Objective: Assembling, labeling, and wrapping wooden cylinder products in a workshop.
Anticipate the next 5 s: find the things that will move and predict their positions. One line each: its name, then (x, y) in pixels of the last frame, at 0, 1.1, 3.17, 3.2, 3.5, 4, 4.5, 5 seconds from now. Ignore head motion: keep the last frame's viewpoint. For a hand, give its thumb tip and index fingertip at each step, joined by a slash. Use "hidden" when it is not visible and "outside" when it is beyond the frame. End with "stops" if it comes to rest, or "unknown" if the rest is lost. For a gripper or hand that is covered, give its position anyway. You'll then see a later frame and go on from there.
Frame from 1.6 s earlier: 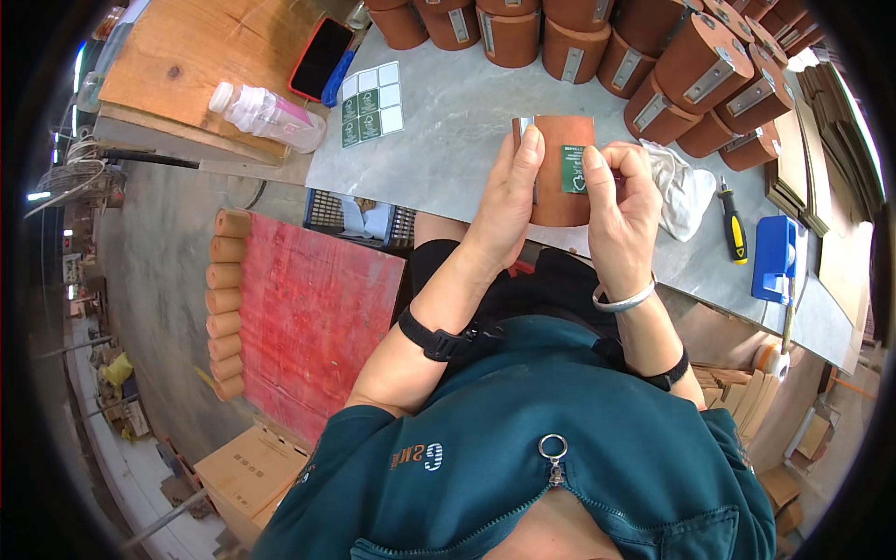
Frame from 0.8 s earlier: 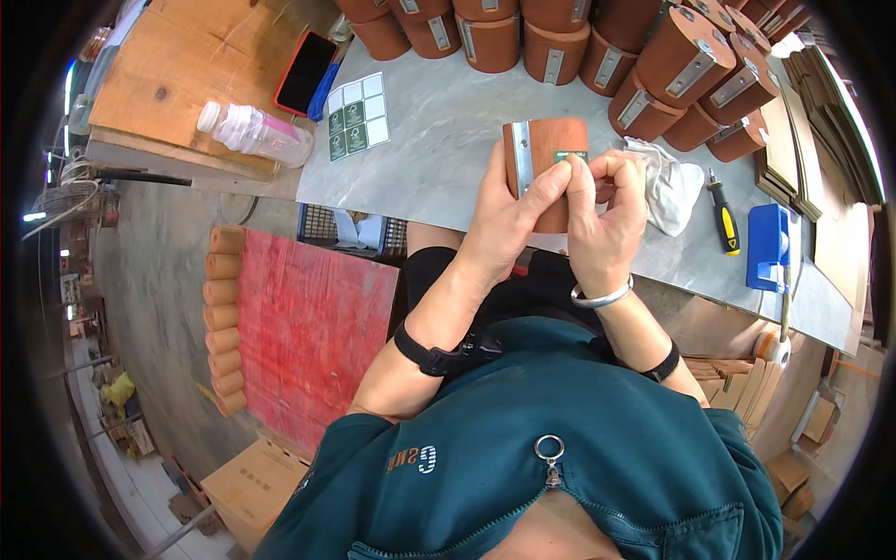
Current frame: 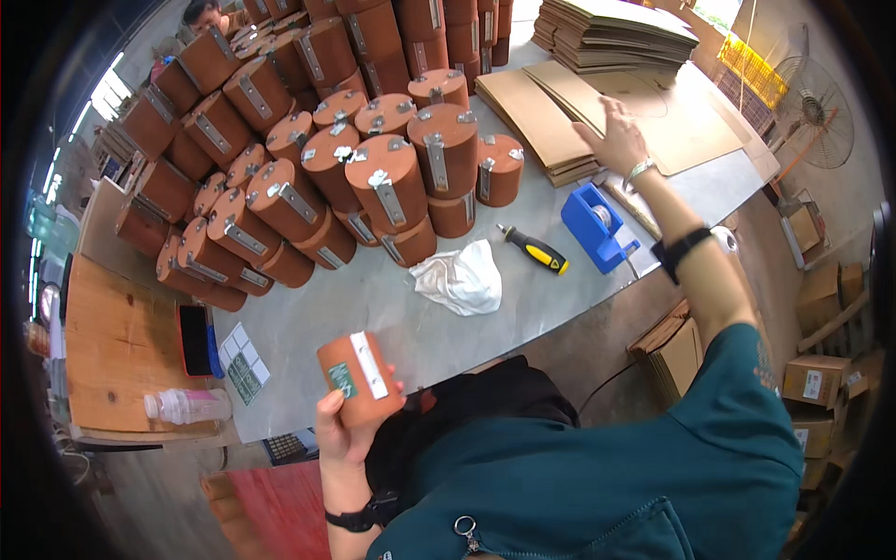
brown wooden cylinder with metal strips: (360, 378) (332, 411) (332, 345) (333, 343) (346, 354) (342, 363) (343, 326) (386, 378)
cardboard wrapping strip: hidden (353, 369) (328, 347) (329, 346) (336, 353) (332, 351) (343, 326) (390, 382)
green label sticker: (342, 379) (323, 414) hidden hidden hidden hidden hidden hidden
left hand: (334, 394)/(368, 354) (315, 427)/(338, 385) (336, 354)/(321, 342) (333, 353)/(321, 341) (329, 357)/(335, 347) (310, 348)/(312, 339) (336, 348)/(354, 337) (389, 387)/(380, 349)
right hand: (575, 128)/(600, 99) (445, 404)/(401, 369) (337, 338)/(338, 318) (335, 338)/(338, 317) (343, 333)/(342, 321) (373, 386)/(319, 350) (306, 324)/(348, 305) (380, 336)/(378, 347)

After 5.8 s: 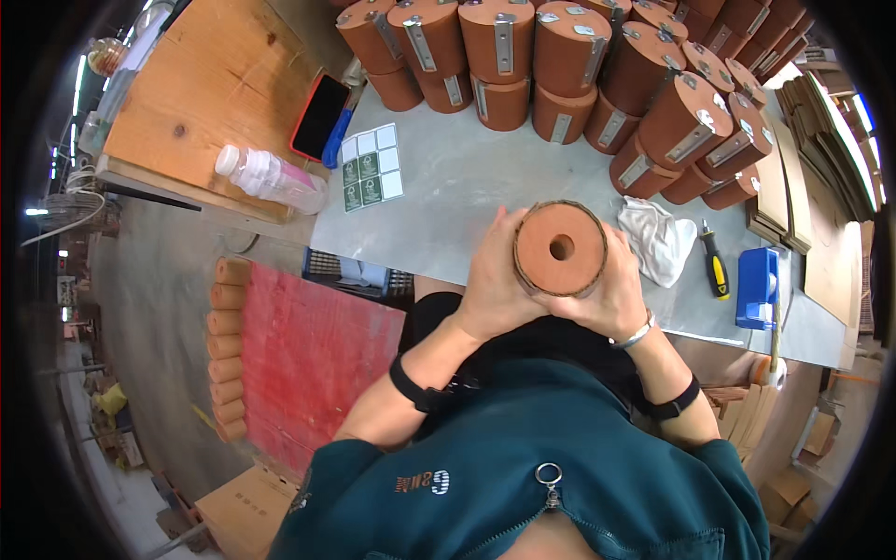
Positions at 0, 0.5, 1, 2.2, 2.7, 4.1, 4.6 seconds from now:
brown wooden cylinder with metal strips: (560, 249) (564, 246) (592, 281) (602, 258) (748, 315) (786, 289) (762, 302)
cardboard wrapping strip: (560, 291) (567, 287) (588, 282) (586, 294) (734, 325) (784, 288) (760, 300)
left hand: (576, 293)/(539, 212) (571, 302)/(544, 212) (562, 271)/(584, 232) (580, 299)/(574, 224) (676, 331)/(687, 261) (770, 299)/(775, 261) (743, 324)/(748, 264)
right hand: (541, 295)/(571, 221) (543, 297)/(576, 229) (623, 256)/(591, 243) (572, 294)/(604, 223) (747, 301)/(764, 288) (743, 335)/(739, 346) (747, 306)/(750, 320)

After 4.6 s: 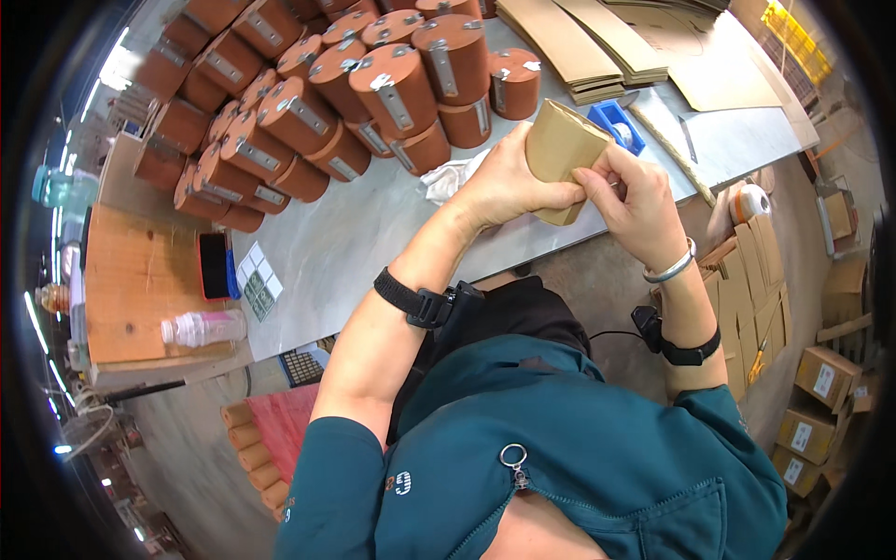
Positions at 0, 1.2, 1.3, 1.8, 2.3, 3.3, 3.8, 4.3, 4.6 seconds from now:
brown wooden cylinder with metal strips: (563, 161) (301, 462) (322, 478) (329, 491) (279, 439) (246, 414) stops
brown wooden cylinder with metal strips: (395, 91) (395, 91) (395, 91) (395, 91) (395, 91) (395, 91) (395, 91) (369, 159) (367, 268)
cardboard wrapping strip: (563, 161) (295, 458) (315, 475) (336, 490) (285, 438) (249, 414) stops
white cloth: (451, 179) (451, 179) (451, 179) (451, 179) (451, 179) (451, 179) (464, 194) (456, 216) (342, 231)
left hand: (586, 193)/(567, 137) (299, 455)/(310, 426) (318, 473)/(326, 452) (335, 474)/(350, 484) (290, 414)/(289, 433) (282, 402)/(277, 403) (429, 142)/(351, 98) (412, 184)/(338, 147) (402, 290)/(349, 250)
right hand: (580, 174)/(600, 182) (340, 345)/(310, 328) (339, 324)/(314, 310) (344, 291)/(331, 284) (351, 302)/(341, 295) (342, 340)/(330, 327) (468, 214)/(477, 186) (477, 221)/(468, 200) (371, 235)/(345, 221)

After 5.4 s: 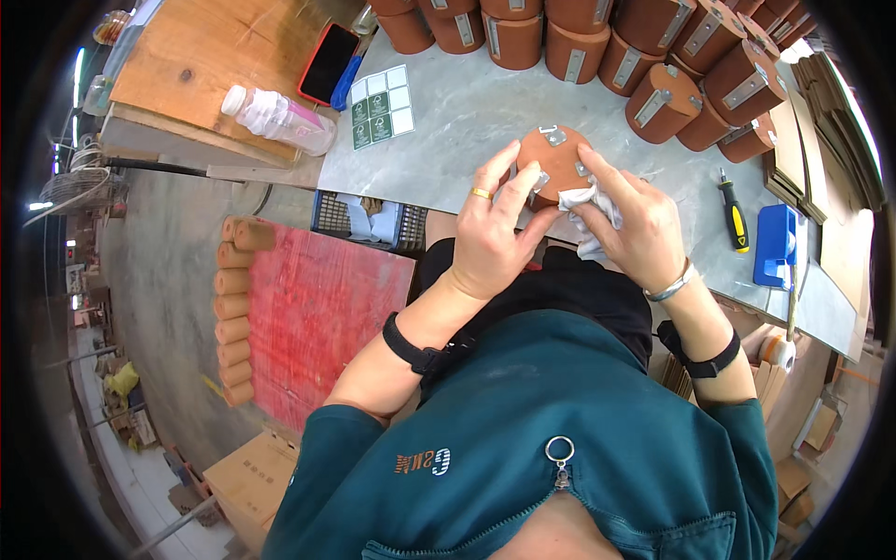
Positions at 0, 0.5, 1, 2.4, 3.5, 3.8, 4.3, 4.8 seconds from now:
brown wooden cylinder with metal strips: (554, 165) (561, 165) (545, 162) (523, 161) (536, 211) (509, 173) (527, 188) (518, 177)
white cloth: (589, 217) (586, 220) (637, 183) (526, 162) (593, 110) (626, 165) (598, 124) (622, 141)
left hand: (556, 212)/(538, 161) (554, 210)/(561, 124) (533, 143)/(540, 123) (474, 121)/(532, 119) (468, 161)/(552, 161) (435, 152)/(520, 147) (470, 154)/(541, 151) (454, 143)/(537, 148)
right hand: (579, 210)/(584, 149) (580, 214)/(587, 160) (647, 169)/(652, 155) (532, 169)/(533, 142) (573, 104)/(595, 97) (622, 144)/(634, 147) (576, 111)/(592, 103) (619, 116)/(626, 113)

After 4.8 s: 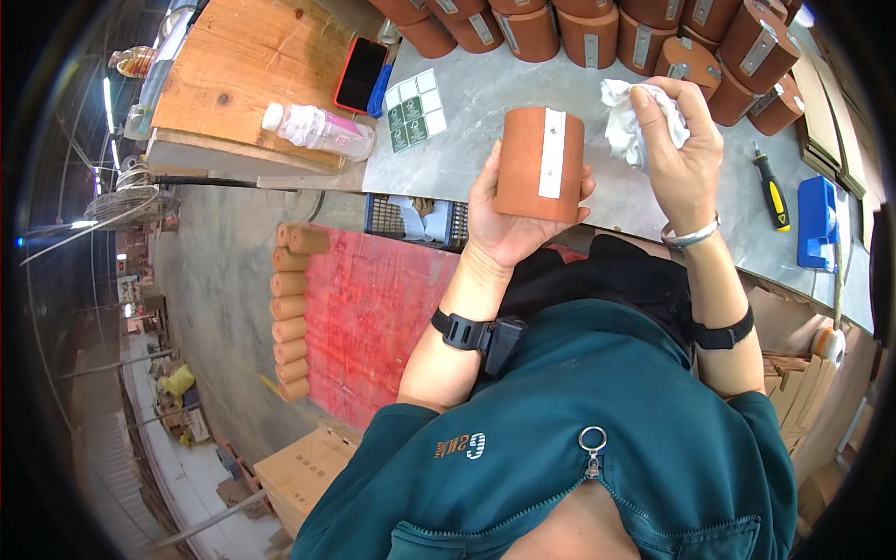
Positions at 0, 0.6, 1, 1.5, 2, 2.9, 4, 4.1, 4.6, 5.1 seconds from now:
brown wooden cylinder with metal strips: (540, 165) (509, 161) (509, 168) (511, 153) (537, 136) (536, 126) stops
white cloth: (637, 119) (648, 224) (731, 166) stops
sheet of green stickers: (414, 111) (414, 111) (414, 111) (414, 111) (414, 111) (454, 122) (413, 150) (408, 153) (439, 132) (428, 97)
green label sticker: hidden hidden hidden hidden hidden hidden (472, 164) (470, 166) (506, 168) (594, 123)
left hand: (483, 139)/(563, 137) (462, 144)/(552, 128) (462, 140)/(566, 140) (483, 136)/(565, 129) (532, 127)/(539, 97) (463, 185)/(440, 155) (482, 179)/(474, 164) (485, 188)/(469, 166) (485, 189)/(471, 171) (438, 126)/(407, 98)
right hand: (634, 94)/(642, 91) (654, 224)/(651, 201) (694, 174)/(711, 140) (612, 207)/(614, 167) (551, 187)/(573, 112) (568, 203)/(579, 135) (521, 198)/(516, 176) (521, 198)/(515, 177) (540, 167)/(533, 161) (624, 127)/(622, 131)

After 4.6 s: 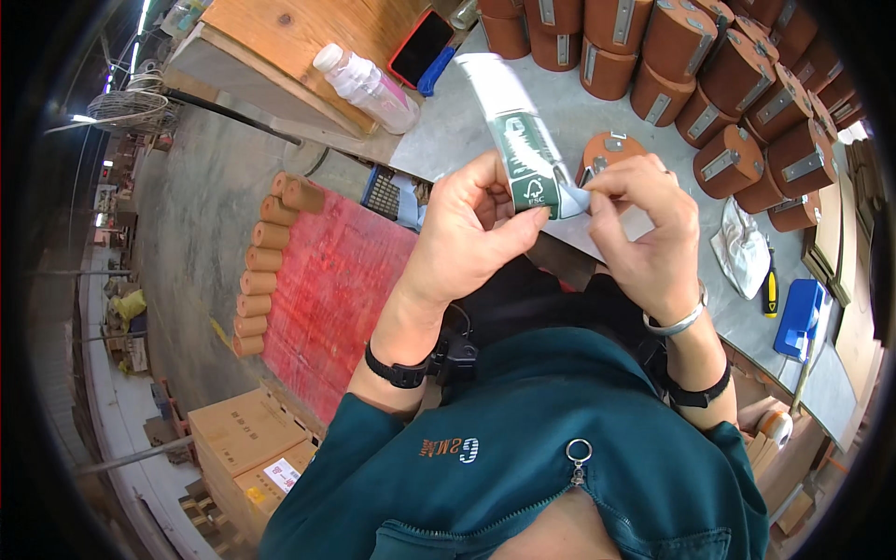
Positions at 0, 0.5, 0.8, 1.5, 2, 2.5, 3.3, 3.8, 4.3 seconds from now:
brown wooden cylinder with metal strips: (610, 158) (610, 158) (610, 158) (610, 158) (624, 178) (629, 196) (634, 200) (680, 230) (590, 192)
sheet of green stickers: (519, 137) (484, 93) stops
green label sticker: (570, 195) (652, 178) (629, 210) (654, 204) (675, 209) (636, 194) (634, 194) (662, 201) (533, 164)
left hand: (546, 208)/(538, 186) (489, 125)/(470, 88) (598, 212)/(619, 208) (592, 229)/(573, 175) (610, 147)/(628, 147) (597, 149)/(634, 165) (622, 170)/(631, 165) (652, 195)/(675, 220) (519, 161)/(573, 179)
right hand: (600, 204)/(599, 198) (678, 192)/(673, 194) (656, 222)/(651, 220) (665, 207)/(669, 214) (687, 203)/(682, 215) (650, 183)/(647, 200) (664, 186)/(684, 178) (673, 198)/(685, 201) (831, 256)/(853, 274)

